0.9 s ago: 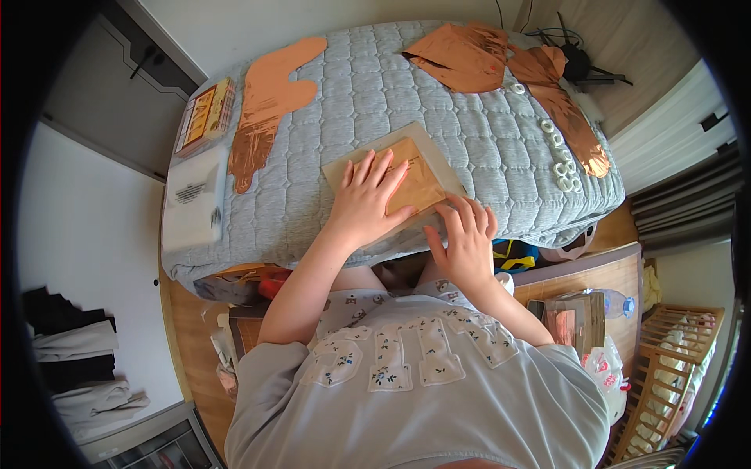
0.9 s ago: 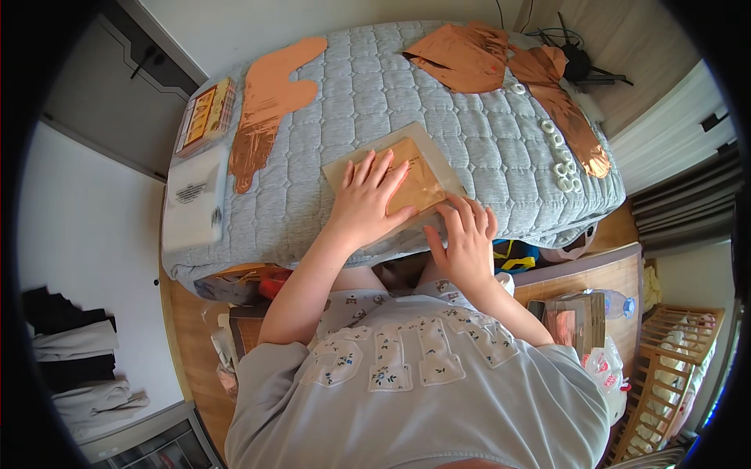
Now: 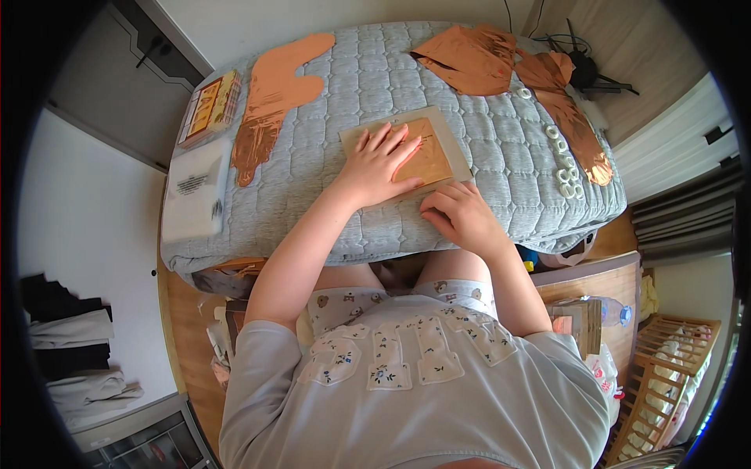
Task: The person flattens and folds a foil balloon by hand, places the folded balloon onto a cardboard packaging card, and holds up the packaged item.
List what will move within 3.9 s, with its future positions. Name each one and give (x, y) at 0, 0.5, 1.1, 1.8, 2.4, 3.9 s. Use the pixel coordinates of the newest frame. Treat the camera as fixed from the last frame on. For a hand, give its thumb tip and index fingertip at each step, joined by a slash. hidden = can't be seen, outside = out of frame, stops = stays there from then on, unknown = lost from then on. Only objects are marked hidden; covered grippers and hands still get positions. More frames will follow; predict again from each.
packaged copper foil balloon on card: (405, 154) (406, 154) (407, 156) (409, 189) (409, 215) (392, 208)
right hand: (429, 217)/(431, 210) (426, 213)/(427, 209) (425, 219)/(427, 215) (465, 240)/(468, 216) (462, 253)/(459, 246) (454, 242)/(466, 236)

